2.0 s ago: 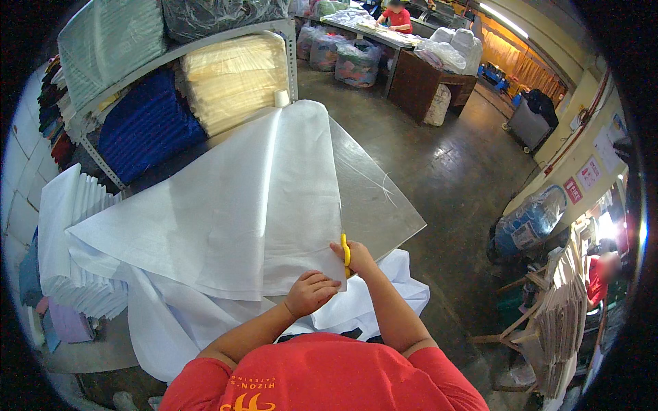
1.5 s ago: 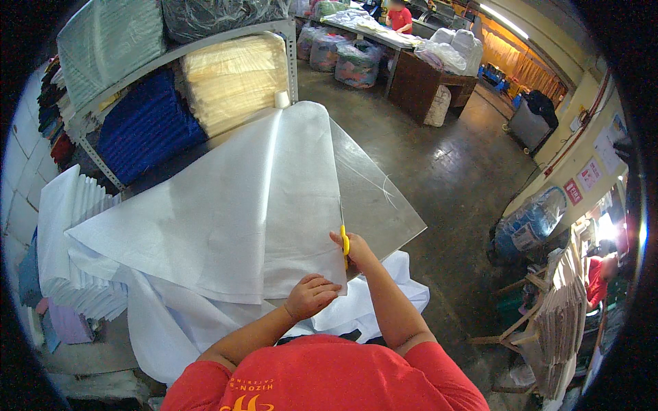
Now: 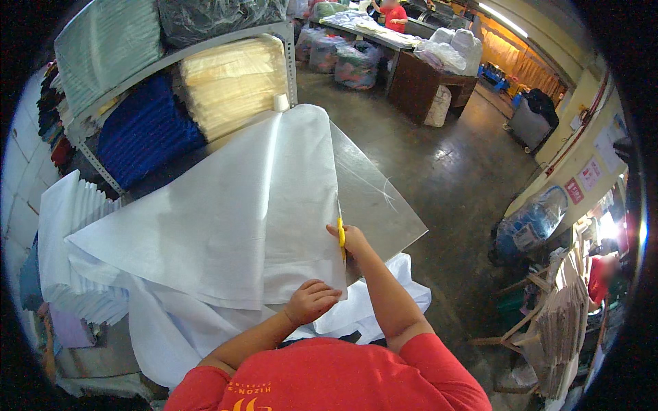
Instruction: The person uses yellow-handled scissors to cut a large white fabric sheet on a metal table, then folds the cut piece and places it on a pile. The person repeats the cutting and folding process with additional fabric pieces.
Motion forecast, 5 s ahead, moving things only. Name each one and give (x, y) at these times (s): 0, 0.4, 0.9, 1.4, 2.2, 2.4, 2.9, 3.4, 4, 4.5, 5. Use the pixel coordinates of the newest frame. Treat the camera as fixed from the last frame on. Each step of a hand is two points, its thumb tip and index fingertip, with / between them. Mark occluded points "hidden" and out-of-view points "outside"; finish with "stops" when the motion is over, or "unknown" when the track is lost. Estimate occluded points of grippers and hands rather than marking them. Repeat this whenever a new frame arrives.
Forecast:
yellow-handled scissors: (340, 225) (341, 226) (342, 224) (341, 216) (343, 214) (343, 212) (376, 216) (407, 271) (375, 288) (376, 276) (363, 247)
left hand: (334, 302)/(334, 301) (334, 303)/(335, 301) (334, 304)/(336, 302) (334, 305)/(336, 302) (334, 305)/(337, 302) (334, 306)/(337, 303) (338, 310)/(340, 302) (311, 309)/(314, 285) (313, 297)/(311, 293) (317, 301)/(316, 297) (318, 304)/(319, 299)
right hand: (326, 226)/(334, 236) (327, 226)/(334, 237) (329, 223)/(332, 233) (327, 216)/(332, 224) (329, 216)/(334, 224) (330, 213)/(336, 222) (363, 215)/(364, 221) (393, 273)/(396, 270) (363, 299)/(367, 286) (367, 282)/(371, 274) (354, 259)/(358, 245)

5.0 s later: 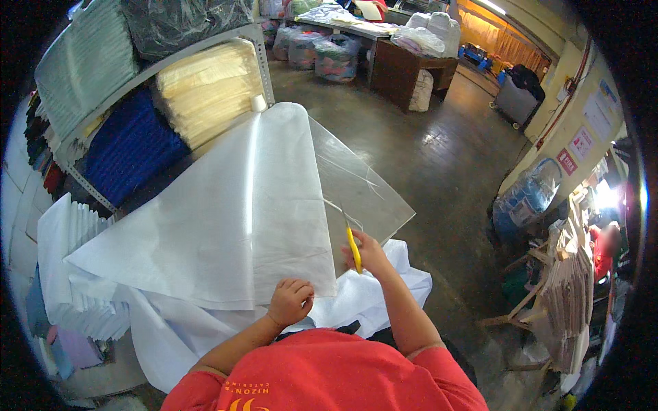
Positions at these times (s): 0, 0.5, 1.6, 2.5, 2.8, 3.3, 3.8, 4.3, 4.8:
yellow-handled scissors: (351, 237) (383, 191) (393, 240) (357, 301) (358, 301) (354, 298) (355, 300) (379, 281) (369, 278)
left hand: (311, 298)/(311, 293) (309, 298)/(309, 291) (318, 302)/(319, 279) (329, 279)/(323, 263) (327, 276)/(324, 269) (327, 280)/(324, 275) (327, 279)/(324, 275) (329, 279)/(324, 274) (330, 275)/(326, 269)
right hand: (342, 250)/(347, 236) (369, 194)/(370, 194) (384, 250)/(386, 239) (348, 314)/(354, 303) (349, 315)/(354, 306) (344, 309)/(349, 303) (344, 310)/(351, 304) (362, 295)/(373, 285) (358, 291)/(364, 282)

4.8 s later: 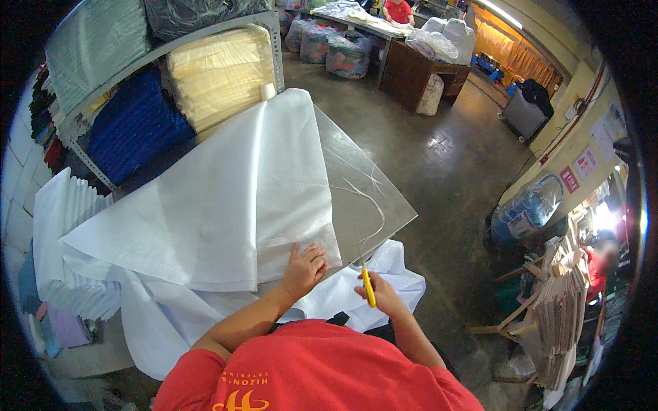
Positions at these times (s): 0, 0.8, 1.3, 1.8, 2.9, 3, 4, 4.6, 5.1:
yellow-handled scissors: (366, 275) (353, 299) (348, 291) (348, 292) (348, 296) (348, 296) (372, 269) (335, 220) (306, 232)
large white fabric sheet: (232, 203) (234, 201) (235, 202) (235, 201) (234, 206) (235, 206) (234, 203) (197, 207) (180, 226)
left hand: (326, 269)/(323, 263) (325, 270)/(323, 261) (323, 271)/(322, 262) (324, 271)/(323, 262) (324, 275)/(323, 266) (324, 274)/(323, 266) (328, 276)/(325, 266) (194, 234)/(193, 234) (157, 273)/(152, 270)
right hand: (353, 288)/(360, 279) (349, 309)/(345, 312) (337, 300)/(340, 300) (338, 303)/(341, 303) (338, 307)/(342, 308) (337, 307)/(342, 308) (359, 284)/(372, 266) (340, 235)/(342, 222) (354, 193)/(363, 176)

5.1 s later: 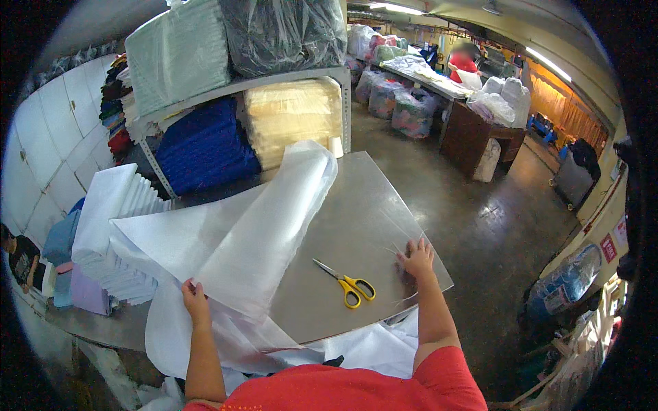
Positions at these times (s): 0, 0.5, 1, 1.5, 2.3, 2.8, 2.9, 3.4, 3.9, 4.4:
yellow-handled scissors: (347, 284) (347, 284) (347, 284) (371, 246) (372, 254) stops
large white fabric sheet: (231, 250) (240, 252) (229, 267) (223, 277) (196, 319) outside outside (189, 402) outside (284, 401)
thin white fabric trimmings: (405, 253) (414, 297) hidden hidden hidden hidden hidden hidden hidden hidden
left hand: (198, 283)/(193, 279) (207, 287)/(202, 278) (221, 292)/(214, 283) (239, 306)/(228, 305) (205, 401)/(206, 400) unknown
right hand: (399, 256)/(411, 240) (434, 330)/(433, 327) (375, 305)/(378, 291) (364, 263)/(369, 246) (230, 388)/(219, 380) (249, 379)/(250, 384) (270, 362)/(270, 369) (251, 388)/(249, 392) outside (403, 363)/(400, 361)

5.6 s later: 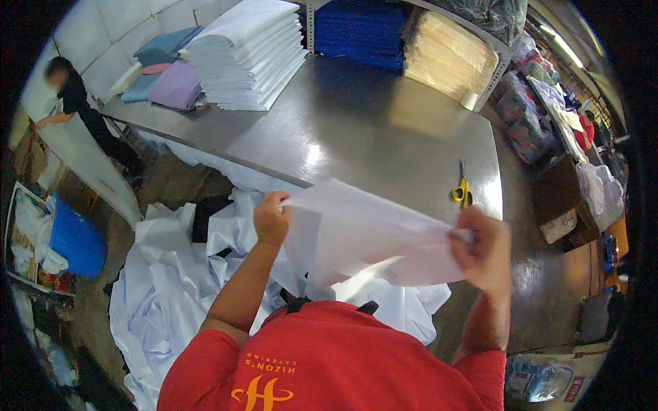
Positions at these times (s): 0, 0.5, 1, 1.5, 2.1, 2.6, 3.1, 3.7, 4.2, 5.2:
large white fabric sheet: (365, 241) (354, 253) (300, 236) (315, 234) (308, 227) (306, 227) (304, 220) (312, 226) (316, 236) (321, 339)
left hand: (285, 203)/(286, 197) (235, 211)/(233, 208) (186, 177)/(184, 177) (215, 193)/(213, 188) (233, 174)/(227, 172) (207, 174)/(207, 173) (213, 157)/(212, 156) (207, 159)/(205, 158) (206, 171)/(207, 167) (263, 409)/(268, 408)
right hand: (460, 240)/(465, 229) (535, 242)/(536, 241) (438, 255)/(438, 250) (439, 241)/(446, 246) (446, 242)/(451, 253) (440, 240)/(448, 250) (448, 243)/(454, 255) (441, 245)/(446, 251) (458, 304)/(461, 299) (283, 405)/(276, 402)

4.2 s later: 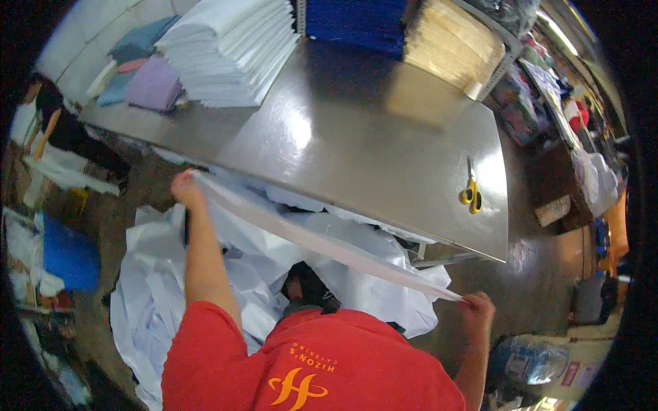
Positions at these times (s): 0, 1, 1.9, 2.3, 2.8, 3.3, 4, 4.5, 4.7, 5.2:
large white fabric sheet: (324, 249) (335, 352) outside outside outside (326, 400) (354, 399) outside outside outside
left hand: (194, 178)/(194, 174) outside outside outside/(150, 409) (216, 396)/(215, 392) (314, 372)/(315, 368) (378, 400)/(379, 398) (349, 385)/(346, 383) (373, 385)/(372, 382) (346, 371)/(350, 368)
right hand: (467, 307)/(469, 302) outside (327, 367)/(326, 361) (395, 362)/(395, 359) (389, 402)/(387, 400) outside outside outside outside outside

